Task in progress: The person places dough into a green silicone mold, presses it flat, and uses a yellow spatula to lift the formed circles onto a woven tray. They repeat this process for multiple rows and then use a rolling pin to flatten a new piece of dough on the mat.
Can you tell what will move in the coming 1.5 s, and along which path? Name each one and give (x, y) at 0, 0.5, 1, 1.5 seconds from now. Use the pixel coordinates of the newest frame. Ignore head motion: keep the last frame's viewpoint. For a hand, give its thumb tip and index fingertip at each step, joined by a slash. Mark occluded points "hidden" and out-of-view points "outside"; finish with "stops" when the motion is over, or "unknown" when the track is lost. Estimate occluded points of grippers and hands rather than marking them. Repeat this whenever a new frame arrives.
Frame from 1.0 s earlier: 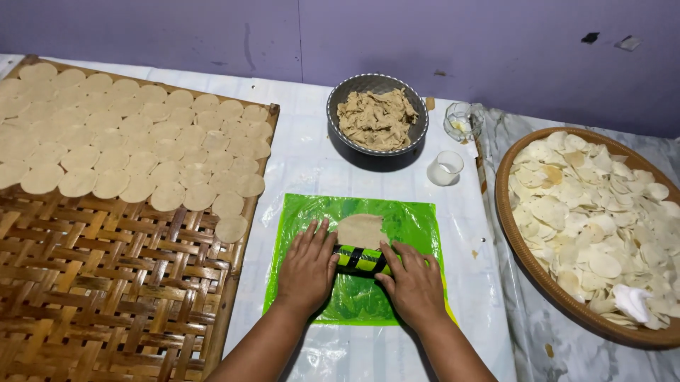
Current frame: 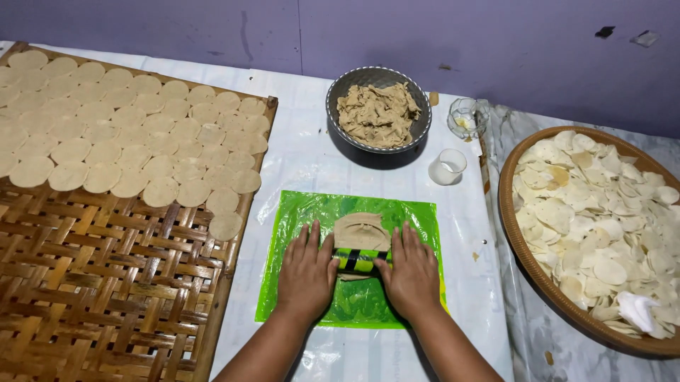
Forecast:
green and black striped rolling pin: (361, 260) (358, 263) (361, 222) (358, 255)
flattened piece of beige dough: (360, 240) (360, 244) (364, 220) (361, 249)
left hand: (337, 260)/(327, 233) (326, 265)/(318, 235) (335, 188)/(324, 168) (332, 254)/(323, 225)
right hand: (376, 260)/(399, 229) (384, 278)/(406, 246) (382, 189)/(394, 177) (375, 261)/(401, 227)

